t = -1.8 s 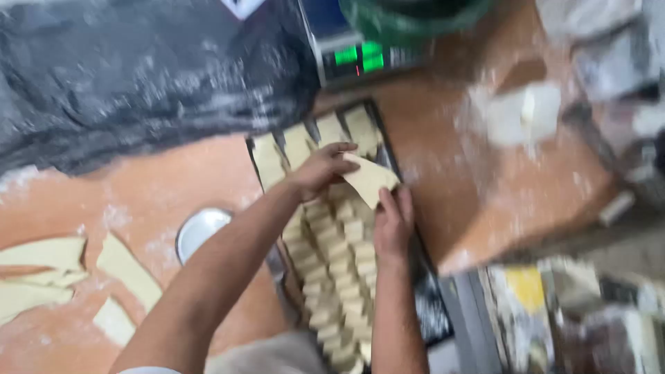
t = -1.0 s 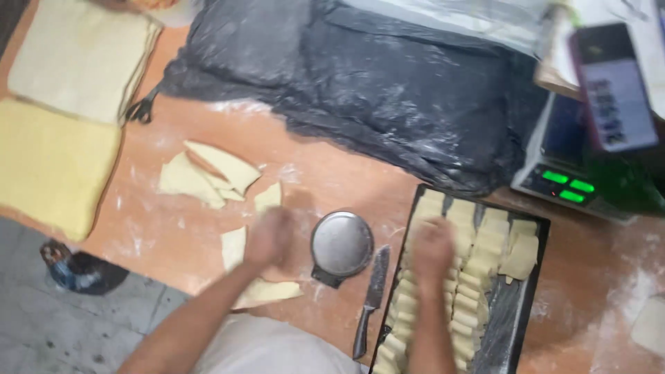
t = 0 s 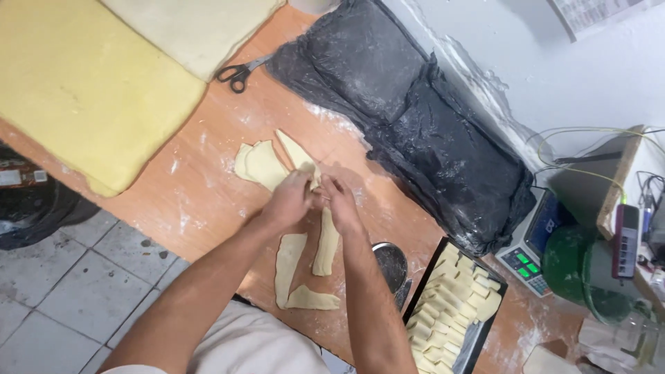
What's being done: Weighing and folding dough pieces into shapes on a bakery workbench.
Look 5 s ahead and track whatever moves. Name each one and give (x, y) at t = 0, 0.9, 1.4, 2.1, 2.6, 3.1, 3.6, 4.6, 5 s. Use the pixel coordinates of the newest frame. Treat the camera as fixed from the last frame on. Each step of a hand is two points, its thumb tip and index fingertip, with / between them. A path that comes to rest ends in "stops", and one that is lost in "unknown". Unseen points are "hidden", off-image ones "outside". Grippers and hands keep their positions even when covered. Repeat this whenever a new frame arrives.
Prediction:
patched dough triangle: (303, 164) (351, 195) (380, 286) (395, 274) stops
small dough scrap: (312, 299) (312, 299) (312, 299) (325, 308) (327, 324) (310, 339) (293, 338) (315, 335) (318, 333)
left hand: (310, 194)/(309, 176) (369, 193)/(366, 193) (395, 245)/(376, 247) (357, 295)/(353, 286) (337, 336)/(340, 328) (337, 347)/(330, 341) (329, 348)/(323, 339) (336, 348)/(327, 340) (331, 344)/(325, 338)
right hand: (323, 179)/(320, 180) (360, 205)/(357, 182) (412, 325)/(405, 325) (416, 299)/(423, 295) (347, 350)/(347, 335) (341, 362)/(342, 346) (400, 302)/(409, 292) (346, 352)/(341, 341) (349, 353)/(349, 334)

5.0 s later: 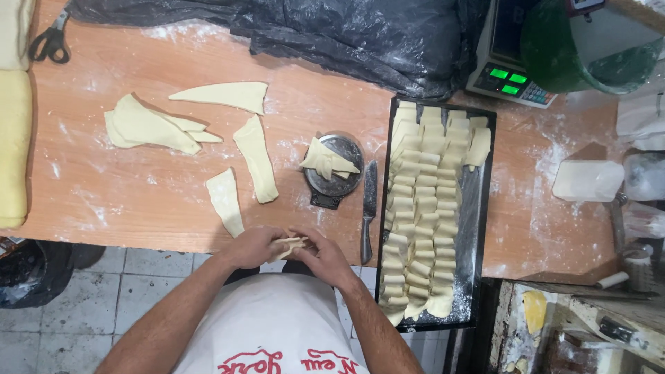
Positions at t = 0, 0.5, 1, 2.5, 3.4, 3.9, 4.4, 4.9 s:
patched dough triangle: (326, 159) (326, 159) (326, 159) (326, 159) (347, 164) (349, 160) (342, 162) (336, 154)
small dough scrap: (290, 245) (294, 250) (285, 218) (280, 233) hidden hidden hidden hidden
left hand: (285, 248)/(283, 246) (296, 246)/(292, 244) (295, 228)/(295, 216) (274, 238)/(283, 218) (332, 164)/(335, 147) (338, 161)/(337, 153) (336, 161)/(336, 150) (317, 163)/(326, 151)
right hand: (298, 247)/(293, 231) (306, 246)/(300, 239) (323, 210)/(328, 199) (294, 238)/(295, 231) (378, 180)/(380, 171) (348, 174)/(352, 169) (348, 155)/(349, 150) (335, 174)/(335, 152)

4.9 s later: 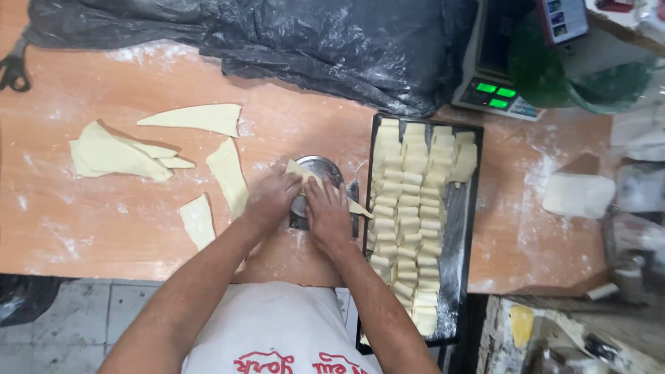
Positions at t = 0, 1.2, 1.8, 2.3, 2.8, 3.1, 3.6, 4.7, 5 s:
patched dough triangle: (312, 181) (419, 220) (471, 179) (460, 176) stops
long curved dough triangle: (199, 117) (199, 117) (199, 117) (199, 117) (199, 117) (193, 117) (213, 157) (302, 237) (299, 257)
left hand: (291, 192)/(300, 179) (427, 211)/(420, 206) (473, 164)/(487, 155) (265, 252)/(265, 240) (166, 156)/(165, 144) (219, 118)/(228, 109) (191, 166)/(204, 156) (303, 195)/(293, 198) (318, 234)/(298, 228)
right hand: (309, 204)/(308, 182) (416, 219)/(416, 208) (471, 196)/(482, 203) (411, 176)/(411, 171) (221, 232)/(226, 220) (233, 256)/(237, 244) (239, 232)/(255, 197) (339, 282)/(340, 279) (336, 305)/(340, 300)

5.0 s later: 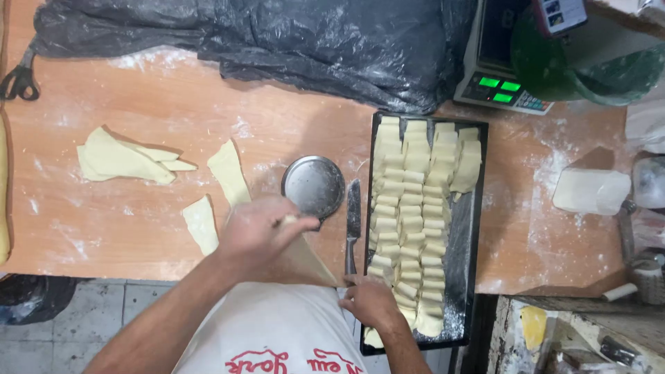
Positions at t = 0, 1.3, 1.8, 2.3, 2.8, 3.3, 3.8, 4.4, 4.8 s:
long curved dough triangle: (301, 252) (320, 190) (308, 183) stops
small dough scrap: hidden hidden (245, 247) (261, 250) (258, 257) (258, 287) (262, 272) (281, 259) (290, 262)
left hand: (315, 227)/(294, 222) (301, 174)/(292, 163) (230, 255)/(231, 241) (250, 258)/(246, 244) (254, 264)/(255, 249) (251, 298)/(260, 290) (259, 284)/(258, 266) (283, 260)/(285, 252) (297, 260)/(298, 256)
right hand: (339, 301)/(343, 296) (357, 230)/(358, 233) (324, 227)/(334, 213) (250, 262)/(251, 245) (263, 267)/(261, 256) (288, 250)/(286, 245) (297, 227)/(294, 215) (298, 269)/(298, 259) (301, 269)/(303, 253)

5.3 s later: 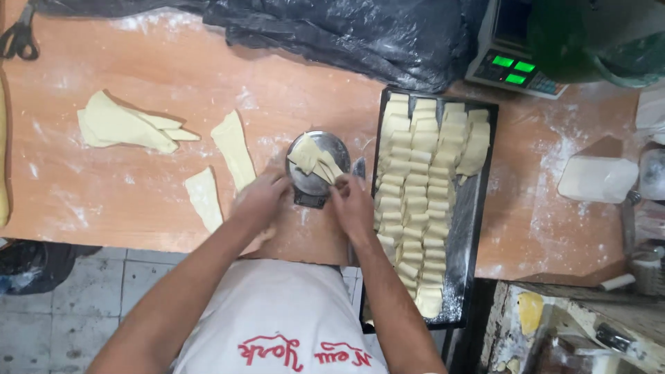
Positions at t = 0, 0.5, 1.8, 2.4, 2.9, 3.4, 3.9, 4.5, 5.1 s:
long curved dough triangle: (314, 160) (319, 162) (379, 199) (472, 180) (467, 169) stops
small dough scrap: (276, 234) (261, 226) stops
wide dough triangle: (122, 124) (122, 124) (122, 124) (122, 124) (122, 124) (122, 124) (131, 133) (159, 203) (139, 213)
left hand: (282, 195)/(290, 183) (294, 170)/(305, 159) (405, 199)/(390, 197) (487, 169)/(508, 155) (366, 227)/(379, 212) (172, 178)/(170, 171) (78, 117)/(76, 111) (105, 180)/(129, 187) (60, 155)/(35, 132)
right hand: (331, 189)/(338, 182) (330, 175)/(338, 166) (400, 210)/(394, 200) (483, 196)/(489, 198) (469, 178)/(481, 173) (221, 194)/(224, 178) (166, 203)/(174, 186) (107, 205)/(123, 214) (149, 214)/(156, 200)

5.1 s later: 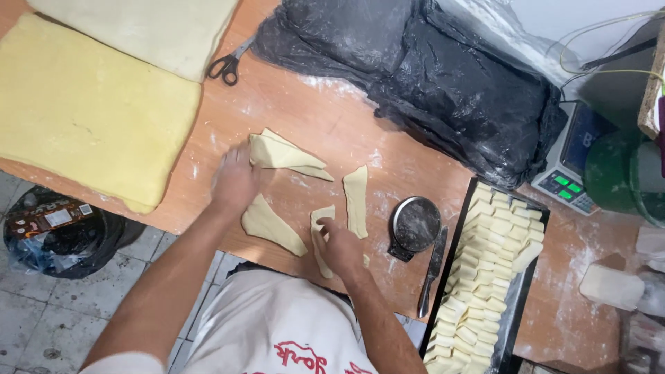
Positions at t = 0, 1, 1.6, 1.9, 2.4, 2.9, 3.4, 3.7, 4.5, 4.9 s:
small dough scrap: (365, 260) (365, 260) (365, 260) (365, 260) (364, 262) (364, 264) (373, 274) (366, 277) (370, 272) (370, 272)
tapered dough triangle: (279, 154) (336, 236) (407, 272) (433, 254) (443, 230) (424, 223) (424, 223) (424, 223) (435, 230) (441, 231)
left hand: (260, 165)/(247, 142) (342, 201)/(343, 198) (416, 234)/(397, 241) (434, 215)/(413, 215) (442, 213)/(426, 201) (376, 275)/(378, 255) (380, 279)/(376, 268) (374, 287)/(371, 272) (424, 221)/(433, 211) (443, 226)/(439, 217)
right hand: (317, 232)/(319, 221) (335, 231)/(331, 228) (421, 273)/(415, 273) (469, 281)/(463, 285) (477, 249)/(467, 247) (451, 262)/(455, 254) (389, 289)/(392, 273) (384, 295)/(385, 286) (451, 237)/(458, 232) (489, 260)/(484, 258)

